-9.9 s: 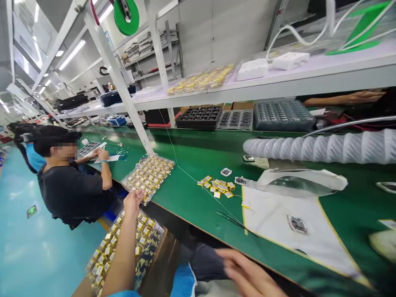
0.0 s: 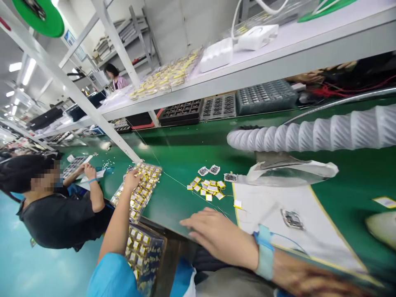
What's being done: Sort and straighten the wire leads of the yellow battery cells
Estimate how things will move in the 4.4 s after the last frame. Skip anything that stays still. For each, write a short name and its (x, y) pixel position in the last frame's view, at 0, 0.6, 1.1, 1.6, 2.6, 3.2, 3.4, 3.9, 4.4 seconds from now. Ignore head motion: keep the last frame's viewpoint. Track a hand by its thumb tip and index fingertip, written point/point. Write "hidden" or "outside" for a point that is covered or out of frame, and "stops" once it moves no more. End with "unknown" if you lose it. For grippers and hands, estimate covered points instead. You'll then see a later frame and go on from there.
bunch of yellow battery cells: hidden hidden (135, 177) (171, 188) (233, 200) (231, 197) (234, 197) (238, 192) (240, 191)
left hand: (143, 172)/(139, 170) (139, 169)/(138, 170) (135, 169)/(136, 171) (169, 182)/(169, 186) (214, 197)/(209, 195) (215, 186)/(209, 186) (219, 187)/(212, 186) (216, 177)/(209, 176) (224, 181)/(218, 179)
right hand: (191, 236)/(181, 230) (213, 194)/(208, 196) (218, 199)/(213, 199) (199, 201)/(197, 193) (219, 193)/(225, 203) (220, 197)/(217, 198) (220, 196)/(224, 204) (225, 188)/(230, 197) (228, 187)/(232, 198)

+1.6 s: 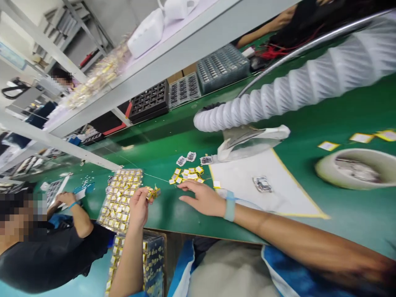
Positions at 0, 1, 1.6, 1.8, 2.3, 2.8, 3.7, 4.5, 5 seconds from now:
bunch of yellow battery cells: (152, 193) (209, 187) (207, 185) (209, 185) (211, 179) (213, 177) hidden hidden hidden
yellow battery cell with wire leads: hidden hidden hidden hidden hidden hidden hidden (194, 185) (199, 193)
left hand: (147, 188)/(150, 190) (192, 190)/(189, 188) (189, 180)/(186, 179) (193, 180)/(189, 179) (188, 171)/(183, 170) (196, 172)/(192, 171) (217, 182)/(209, 175) (197, 187)/(190, 182) (200, 190)/(196, 188)
right hand: (180, 198)/(178, 189) (195, 185)/(203, 193) (195, 190)/(195, 190) (195, 188)/(202, 194) (198, 179)/(206, 185) (201, 177)/(208, 186) (210, 163)/(205, 169) (205, 172)/(205, 180) (198, 182)/(203, 189)

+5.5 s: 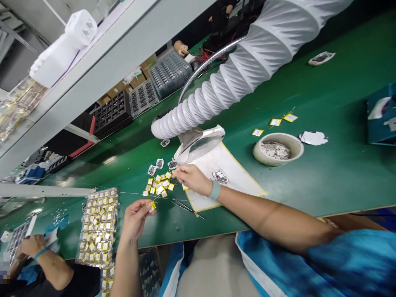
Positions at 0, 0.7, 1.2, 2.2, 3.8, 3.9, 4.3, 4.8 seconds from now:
yellow battery cell with wire leads: (153, 205) (162, 206) (159, 191) hidden hidden hidden hidden hidden
yellow battery cell with wire leads: hidden hidden hidden hidden hidden hidden (124, 226) (155, 213)
left hand: (152, 203)/(152, 202) (160, 203)/(160, 201) (168, 186)/(165, 182) (196, 186)/(197, 192) (95, 220)/(93, 223) (93, 221)/(92, 224) (123, 224)/(125, 220) (155, 212)/(158, 211)
right hand: (170, 174)/(172, 184) (167, 191)/(175, 197) (205, 163)/(214, 168) (193, 181)/(204, 193) (166, 216)/(176, 224) (163, 219)/(170, 225) (135, 228)/(147, 231) (162, 213)/(173, 221)

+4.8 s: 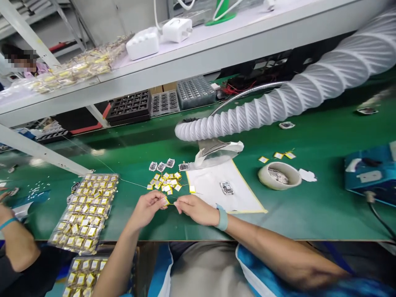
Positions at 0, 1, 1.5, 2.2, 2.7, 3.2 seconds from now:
right hand: (172, 204)/(180, 215) (181, 193)/(185, 198) (188, 194)/(191, 198) (181, 192)/(183, 198) (175, 194)/(175, 197) (182, 196)/(186, 200)

